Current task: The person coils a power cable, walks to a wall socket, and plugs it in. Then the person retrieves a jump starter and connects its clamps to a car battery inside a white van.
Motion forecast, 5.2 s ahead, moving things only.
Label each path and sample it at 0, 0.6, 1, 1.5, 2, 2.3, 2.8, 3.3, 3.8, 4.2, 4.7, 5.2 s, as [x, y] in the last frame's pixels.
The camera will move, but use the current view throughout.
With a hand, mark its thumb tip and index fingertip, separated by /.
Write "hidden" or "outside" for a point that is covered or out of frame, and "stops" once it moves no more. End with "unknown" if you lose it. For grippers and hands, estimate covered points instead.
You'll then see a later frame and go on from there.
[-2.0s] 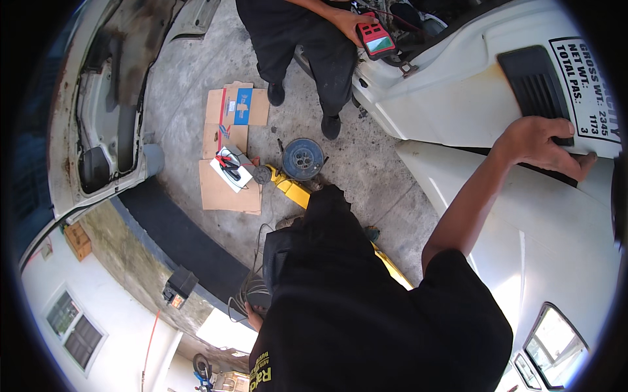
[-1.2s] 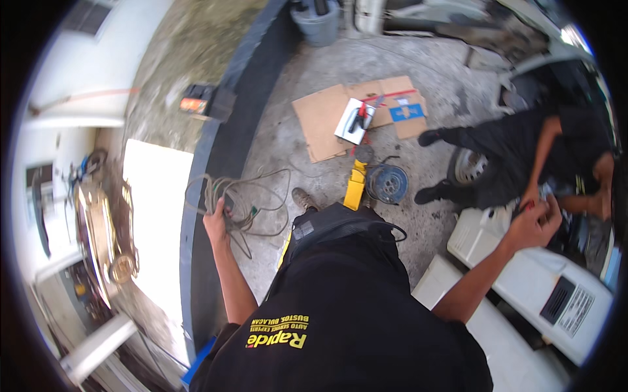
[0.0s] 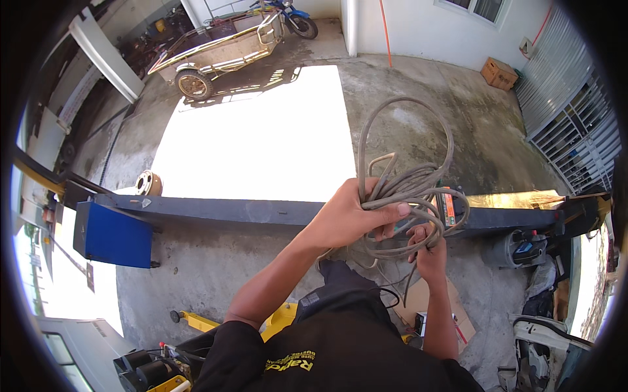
grey power cable with green plug: [407, 188] [265, 36] [267, 9] [296, 2] [285, 4] [290, 14] outside outside outside outside outside outside
left hand: [404, 205]/[393, 209] [235, 22]/[239, 27] outside [261, 4]/[263, 8] outside/[284, 3] outside outside outside outside outside outside outside
right hand: [414, 230]/[410, 233] [442, 162]/[444, 162] [428, 147]/[435, 149] [422, 67]/[422, 78] [413, 50]/[415, 60] [416, 120]/[419, 126] [359, 21]/[360, 26] outside outside outside outside outside

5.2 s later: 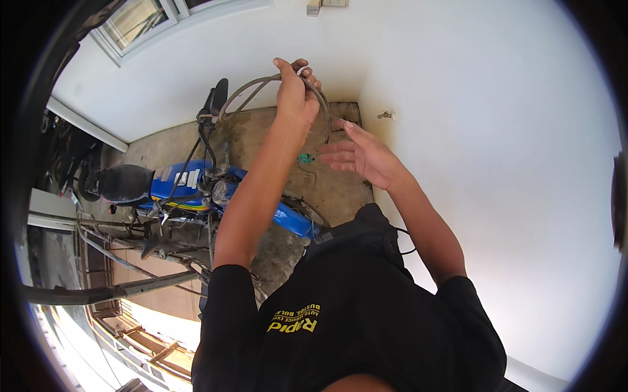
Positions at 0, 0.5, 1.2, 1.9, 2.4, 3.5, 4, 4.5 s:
grey power cable with green plug: [294, 80] [325, 71] [347, 23] [329, 38] [338, 36] [339, 20] [344, 18] [345, 17]
left hand: [273, 59]/[303, 64] [315, 51]/[333, 56] [314, 84]/[311, 82] [334, 45]/[332, 45] [329, 32]/[321, 34] [290, 110]/[286, 115] [325, 190]/[321, 192] [322, 175]/[318, 177]
right hand: [342, 128]/[331, 133] [410, 31]/[398, 41] [353, 30]/[348, 32] [334, 32]/[329, 34] [336, 43]/[340, 35] [336, 10]/[335, 18] [341, 7]/[339, 13] [341, 5]/[339, 11]

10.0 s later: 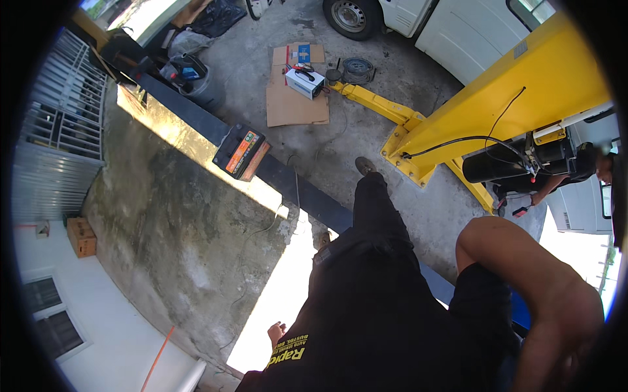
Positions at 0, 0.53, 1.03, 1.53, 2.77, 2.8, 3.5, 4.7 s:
left hand: [280, 316]/[282, 314] [299, 208]/[298, 209] [330, 211]/[332, 215] [328, 108]/[330, 113] outside outside outside outside
right hand: [539, 372]/[571, 354] [453, 98]/[455, 97] [459, 95]/[463, 95] [457, 82]/[461, 86] outside outside outside outside

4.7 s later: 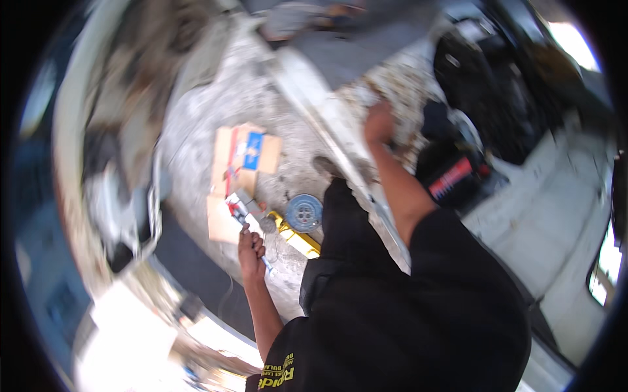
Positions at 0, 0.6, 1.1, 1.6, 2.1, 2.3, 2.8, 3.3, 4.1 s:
silver wrenches: [256, 246] [303, 339] [338, 361] [374, 380] [419, 385] [422, 385] [447, 366] [445, 371] outside
small metal socket tool: hidden [227, 278] [329, 383] [372, 390] [422, 385] [424, 387] hidden hidden hidden
left hand: [247, 230]/[249, 223] [282, 345]/[280, 340] [333, 373]/[325, 372] [371, 386]/[364, 387] [427, 384]/[418, 386] [428, 388]/[423, 386] [448, 369]/[445, 367] [446, 375]/[444, 373] outside
right hand: [376, 103]/[384, 106] [234, 280]/[218, 276] [334, 385]/[327, 382] outside [419, 388]/[416, 386] [422, 385]/[421, 382] [394, 347]/[392, 343] [399, 353]/[400, 351] [406, 362]/[406, 359]

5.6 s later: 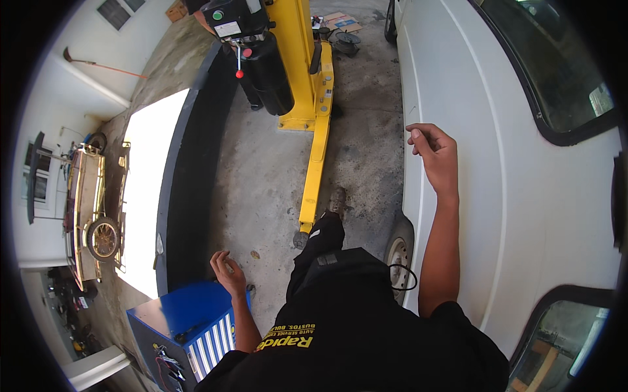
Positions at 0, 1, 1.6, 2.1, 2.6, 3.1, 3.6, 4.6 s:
blue extension cord reel: [346, 42] [346, 42] [346, 42] [346, 42] [348, 42] [353, 56] [360, 54] outside
left hand: [226, 259]/[225, 251] outside outside [328, 8]/[330, 12] [355, 51]/[358, 52] [359, 59]/[365, 62] [360, 58]/[364, 61] outside
right hand: [414, 130]/[410, 129] outside [383, 2]/[386, 5] [374, 13]/[378, 16] [349, 30]/[352, 31] [352, 37]/[353, 38] [363, 31]/[367, 34] outside

